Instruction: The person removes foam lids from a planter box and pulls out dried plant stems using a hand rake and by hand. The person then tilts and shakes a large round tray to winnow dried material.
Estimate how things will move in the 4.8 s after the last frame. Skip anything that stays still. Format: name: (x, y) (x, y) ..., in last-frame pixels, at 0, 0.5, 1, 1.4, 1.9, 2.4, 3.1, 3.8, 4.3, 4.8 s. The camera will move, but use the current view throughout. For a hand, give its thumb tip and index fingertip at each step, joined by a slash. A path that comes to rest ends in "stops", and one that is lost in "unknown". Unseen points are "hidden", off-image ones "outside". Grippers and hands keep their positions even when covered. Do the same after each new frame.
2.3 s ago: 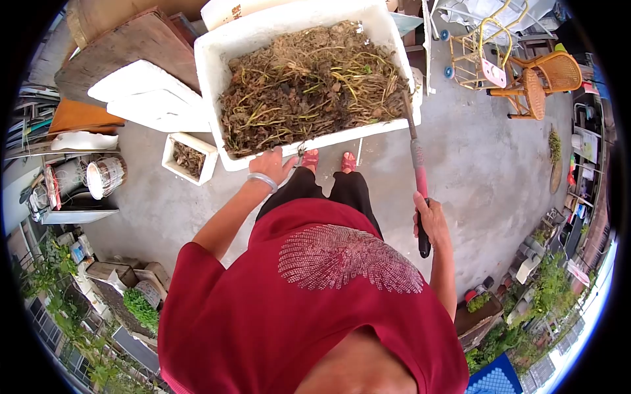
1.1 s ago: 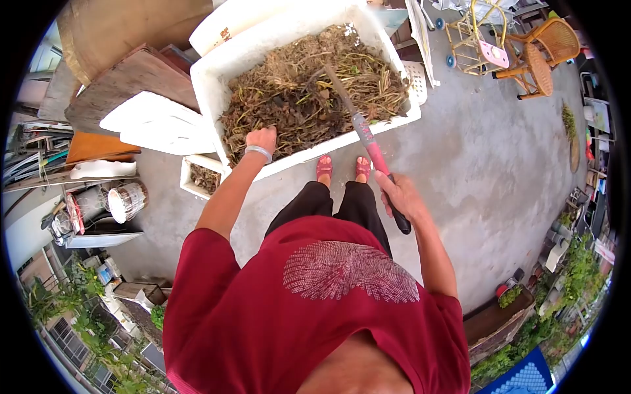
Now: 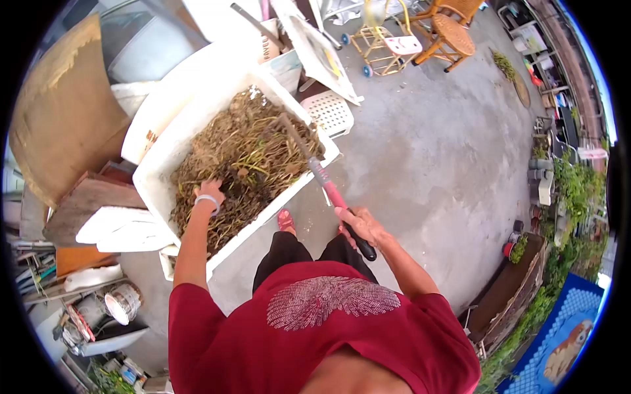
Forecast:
hand rake with pink and black handle: (319, 172) (472, 183) (507, 149) (483, 232) (529, 156) (534, 106) (533, 80) (521, 65) (521, 74) (517, 70)
left hand: (221, 194)/(220, 179) (255, 174)/(245, 178) (338, 151)/(337, 154) (502, 77)/(499, 76) (489, 83)/(486, 84) (506, 41)/(503, 41) (496, 19)/(493, 19) (523, 44)/(521, 44) (509, 53)/(506, 53) (505, 64)/(501, 61)
right hand: (340, 208)/(346, 227) (476, 218)/(473, 223) (508, 177)/(508, 178) (480, 225)/(479, 226) (528, 157)/(528, 159) (534, 109)/(534, 112) (533, 79)/(532, 80) (521, 63)/(519, 63) (520, 72)/(519, 71) (516, 66)/(515, 65)

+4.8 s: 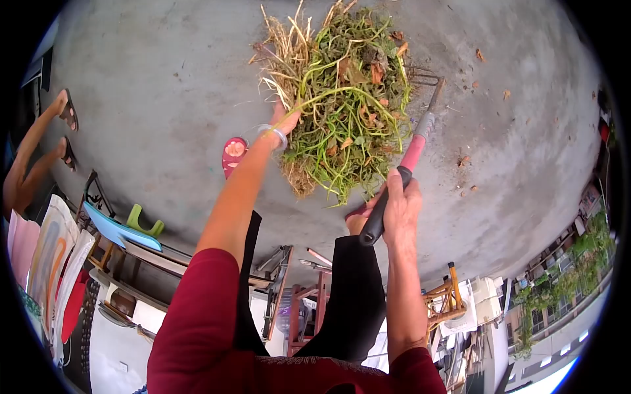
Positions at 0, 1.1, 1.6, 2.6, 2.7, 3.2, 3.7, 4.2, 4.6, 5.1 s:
hand rake with pink and black handle: (420, 138) (398, 294) outside (482, 375) (496, 364) (499, 338) (529, 292) (542, 274) (544, 269) (540, 265)
bundle of green plant stems: (340, 98) (337, 190) (490, 306) (512, 325) (519, 317) (511, 295) (537, 258) (548, 252) (547, 253) (540, 248)
left hand: (306, 103)/(278, 98) (260, 199)/(273, 190) (396, 300)/(418, 291) (518, 312)/(514, 308) (519, 307)/(514, 302) (518, 280)/(516, 279) (538, 247)/(536, 246) (552, 244)/(549, 244) (551, 250)/(550, 248) (545, 239)/(541, 239)
right hand: (395, 170)/(393, 183) (369, 360)/(375, 351) outside (451, 379)/(452, 375) (452, 377)/(452, 372) (478, 345)/(477, 342) (512, 304)/(511, 303) (530, 285)/(528, 284) (540, 274)/(538, 274) (540, 265)/(538, 265)

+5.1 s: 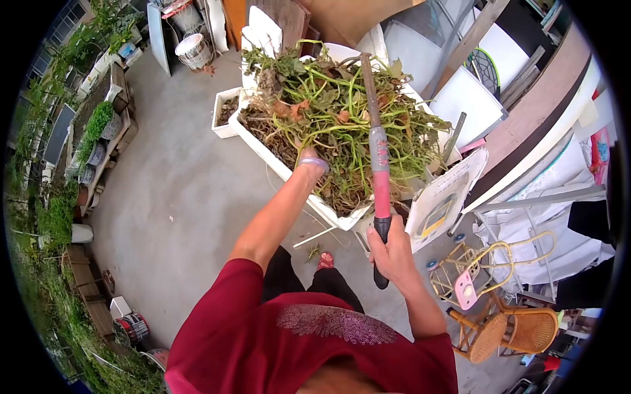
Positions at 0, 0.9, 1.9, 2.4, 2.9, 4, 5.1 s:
hand rake with pink and black handle: (380, 158) (307, 152) (354, 164) (351, 150) (353, 148) (355, 186) (352, 178)
bundle of green plant stems: (340, 113) (330, 108) (331, 115) (334, 114) (335, 110) (324, 112) (336, 104)
left hand: (306, 127)/(320, 126) (298, 95)/(303, 94) (301, 120)/(312, 105) (313, 106)/(315, 104) (314, 94)/(319, 90) (273, 102)/(283, 99) (339, 96)/(343, 77)
right hand: (371, 229)/(383, 226) (282, 182)/(294, 187) (331, 193)/(339, 202) (335, 166)/(339, 180) (335, 167)/(337, 180) (329, 212)/(334, 223) (322, 197)/(322, 210)

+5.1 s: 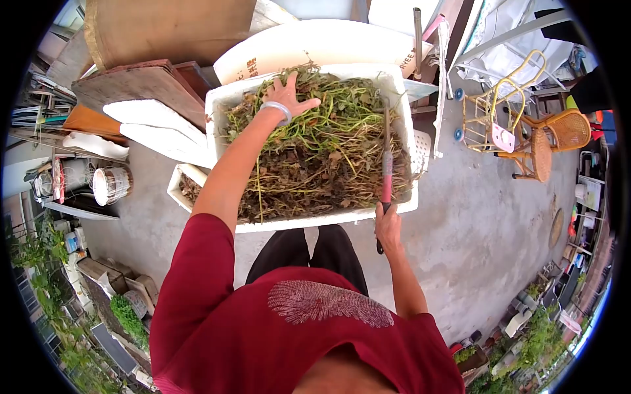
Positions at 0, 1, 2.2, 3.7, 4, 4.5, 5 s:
hand rake with pink and black handle: (387, 165) (361, 133) (403, 159) (393, 149) (382, 134) (382, 138) (383, 149)
bundle of green plant stems: (315, 113) (306, 110) (307, 112) (297, 111) (305, 105) (285, 105) (269, 113)
left hand: (311, 102)/(292, 76) (317, 121)/(319, 108) (252, 133)/(256, 122) (250, 140)/(258, 130) (258, 124)/(262, 116) (243, 130)/(255, 112) (213, 131)/(211, 120)
right hand: (379, 206)/(387, 214) (372, 184)/(384, 187) (411, 200)/(423, 202) (405, 189)/(414, 194) (389, 166)/(400, 173) (383, 181)/(390, 191) (383, 199)/(390, 206)

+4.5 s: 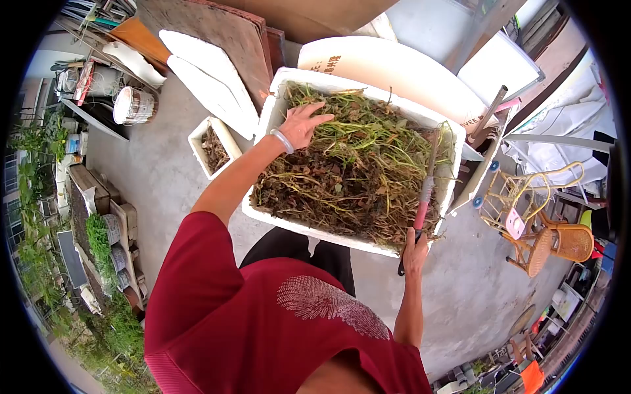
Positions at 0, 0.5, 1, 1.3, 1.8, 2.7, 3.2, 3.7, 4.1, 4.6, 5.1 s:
hand rake with pink and black handle: (427, 191) (425, 203) (411, 228) (423, 245) (435, 246) (449, 252) (448, 250) (448, 243) (460, 237) (441, 225) (433, 222)
bundle of green plant stems: (363, 126) (356, 128) (363, 127) (371, 132) (378, 131) (357, 125) (367, 121) stops
thin dried stalk: hidden hidden hidden hidden hidden hidden hidden (500, 95) (472, 102) (402, 135) (69, 182)
left hand: (309, 127)/(329, 116) (281, 115)/(285, 104) (293, 104)/(296, 100) (319, 139)/(324, 135) (334, 137)/(327, 131) (420, 154)/(420, 150) (462, 131)/(461, 125) (484, 110)/(482, 108) (463, 137)/(462, 136) (396, 193)/(408, 187) (77, 206)/(81, 181)
right hand: (412, 229)/(412, 239) (407, 246)/(409, 253) (386, 269)/(385, 277) (391, 283)/(392, 287) (409, 279)/(411, 285) (431, 286)/(434, 284) (431, 287)/(433, 285) (430, 283)/(433, 283) (435, 277)/(436, 280) (421, 264)/(422, 269) (416, 249)/(410, 256)

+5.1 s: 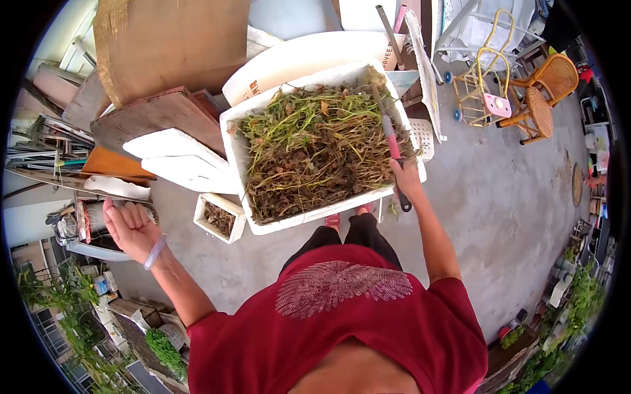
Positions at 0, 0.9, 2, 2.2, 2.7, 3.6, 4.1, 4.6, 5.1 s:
hand rake with pink and black handle: (389, 132) (394, 118) (297, 161) (294, 128) (321, 139) (384, 150) (424, 153) (409, 129) (382, 128)
thin dried stalk: (104, 195) (143, 321) hidden hidden hidden hidden hidden hidden hidden
left hand: (110, 210)/(111, 194) (73, 324)/(68, 313) (202, 277)/(203, 276) (210, 272)/(211, 272) (231, 277)/(232, 277) (221, 186)/(214, 179) (298, 129)/(301, 115) (295, 144)/(301, 133) (303, 153)/(306, 141)
right hand: (393, 161)/(397, 173) (393, 155)/(405, 162) (313, 186)/(325, 197) (312, 162)/(326, 171) (332, 159)/(341, 172) (395, 193)/(399, 207) (429, 196)/(428, 209) (420, 168)/(421, 182) (390, 150)/(396, 169)

